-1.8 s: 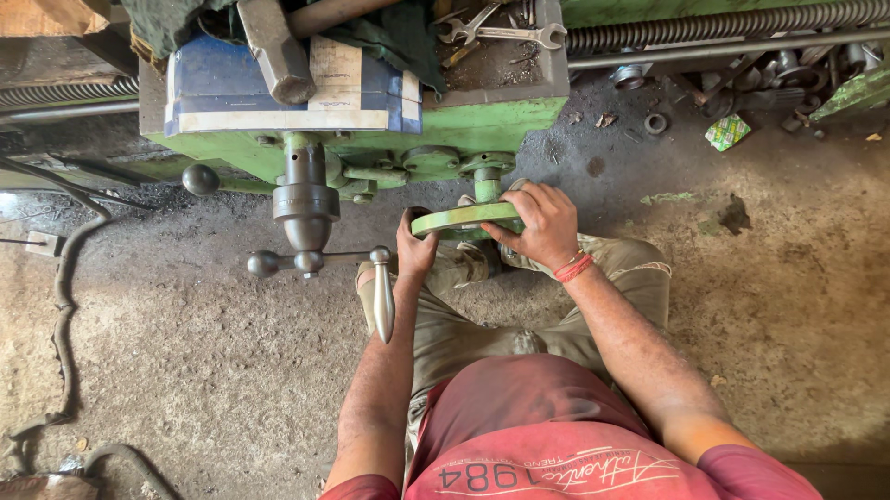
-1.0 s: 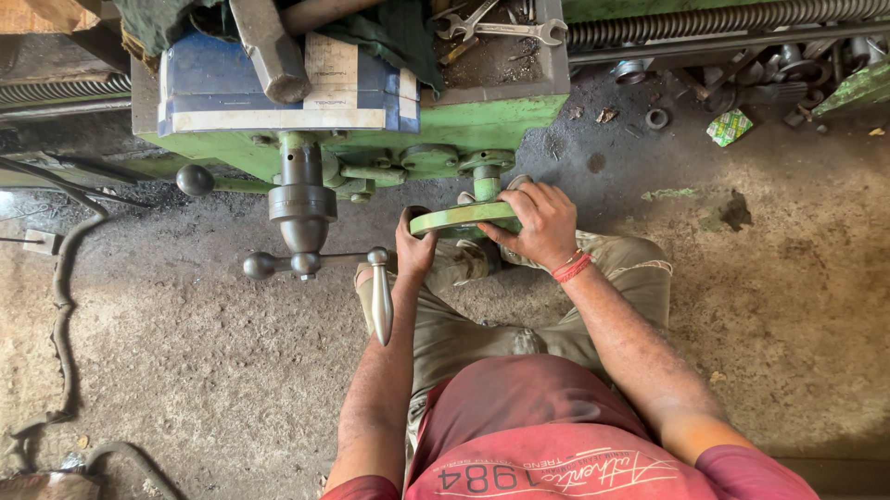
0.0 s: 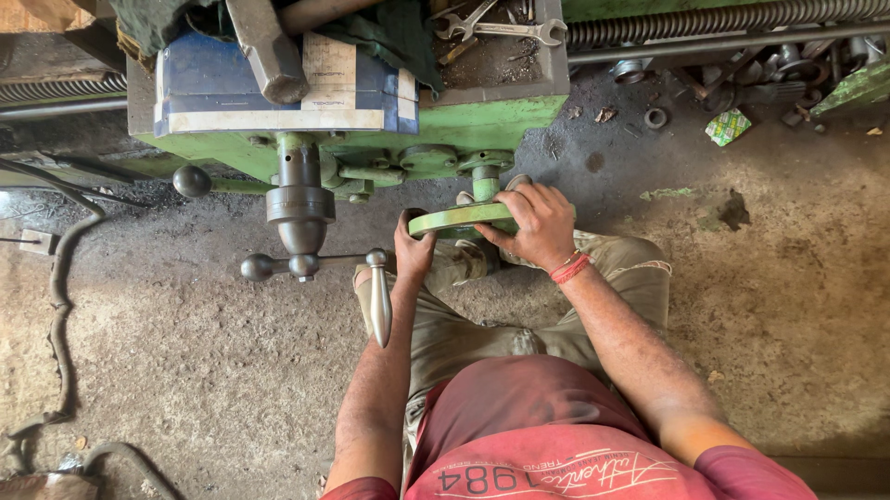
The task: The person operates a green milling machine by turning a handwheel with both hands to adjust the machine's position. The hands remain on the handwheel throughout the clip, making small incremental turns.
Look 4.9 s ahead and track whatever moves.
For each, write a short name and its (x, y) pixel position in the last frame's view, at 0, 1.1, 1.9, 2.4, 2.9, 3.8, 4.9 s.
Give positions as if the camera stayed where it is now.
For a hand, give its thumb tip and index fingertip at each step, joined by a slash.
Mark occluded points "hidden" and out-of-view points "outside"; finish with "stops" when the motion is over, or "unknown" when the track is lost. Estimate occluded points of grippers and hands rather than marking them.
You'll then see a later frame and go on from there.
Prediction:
left hand: (432, 227)/(421, 213) (433, 223)/(426, 215) (435, 224)/(423, 214) (452, 222)/(444, 204) (460, 208)/(446, 206) (456, 207)/(442, 208) (450, 207)/(436, 210)
right hand: (476, 223)/(502, 199) (473, 224)/(499, 198) (472, 224)/(495, 200) (472, 227)/(494, 201) (472, 227)/(491, 201) (470, 228)/(488, 202) (501, 228)/(526, 202)

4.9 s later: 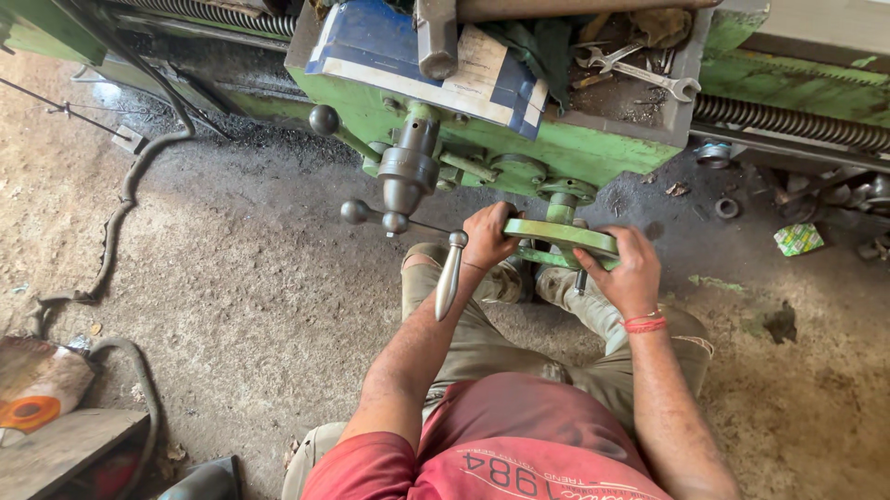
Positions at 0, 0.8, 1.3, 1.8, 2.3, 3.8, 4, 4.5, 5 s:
right hand: (574, 250)/(604, 234) (578, 250)/(612, 237) (574, 251)/(611, 236) (573, 250)/(610, 236) (575, 251)/(607, 240) (616, 249)/(627, 243) stops

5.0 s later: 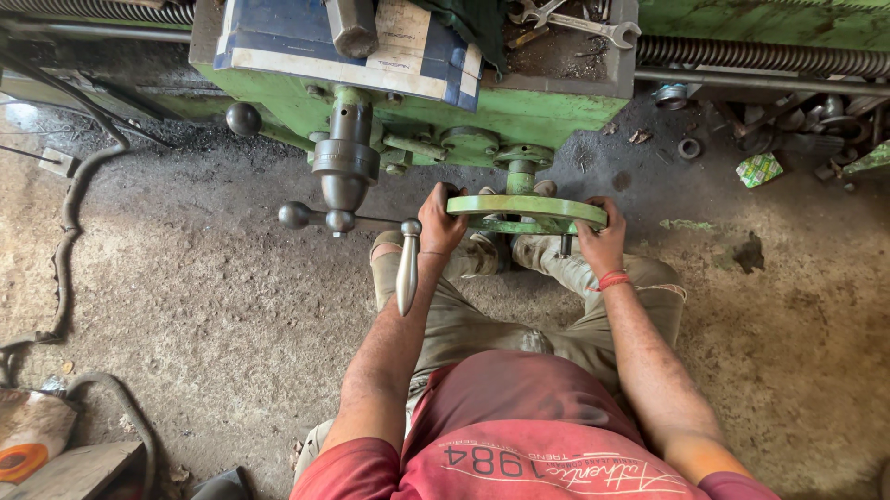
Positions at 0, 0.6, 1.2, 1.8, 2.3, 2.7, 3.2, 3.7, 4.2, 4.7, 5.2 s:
left hand: (467, 195)/(454, 195) (465, 193)/(452, 195) (462, 193)/(450, 195) (501, 221)/(498, 186) (501, 204)/(504, 181) (504, 206)/(501, 186) stops
right hand: (578, 215)/(587, 208) (568, 213)/(576, 206) (510, 216)/(545, 197) (509, 216)/(547, 195) (509, 213)/(550, 196) (530, 217)/(560, 203) (531, 215)/(571, 207) stops

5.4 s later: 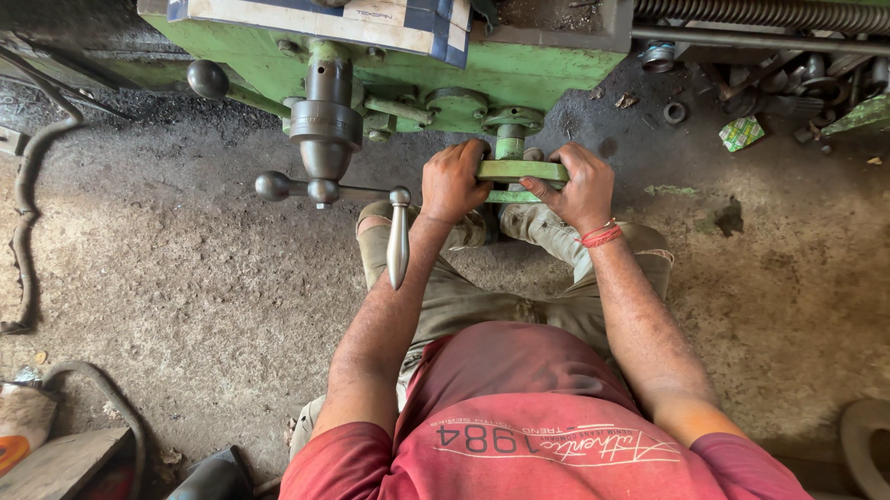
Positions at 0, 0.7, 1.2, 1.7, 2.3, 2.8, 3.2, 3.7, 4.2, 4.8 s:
left hand: (485, 177)/(481, 154) (470, 172)/(458, 159) (459, 175)/(449, 165) (462, 174)/(450, 161) (508, 194)/(487, 157) (501, 191)/(479, 163) (499, 183)/(479, 162) (495, 181)/(478, 159) stops
right hand: (516, 183)/(557, 168) (517, 182)/(556, 168) (509, 185)/(543, 169) (506, 184)/(539, 167) (516, 165)/(524, 153) (542, 171)/(558, 165) (548, 179)/(560, 169) (541, 181)/(557, 171) stops

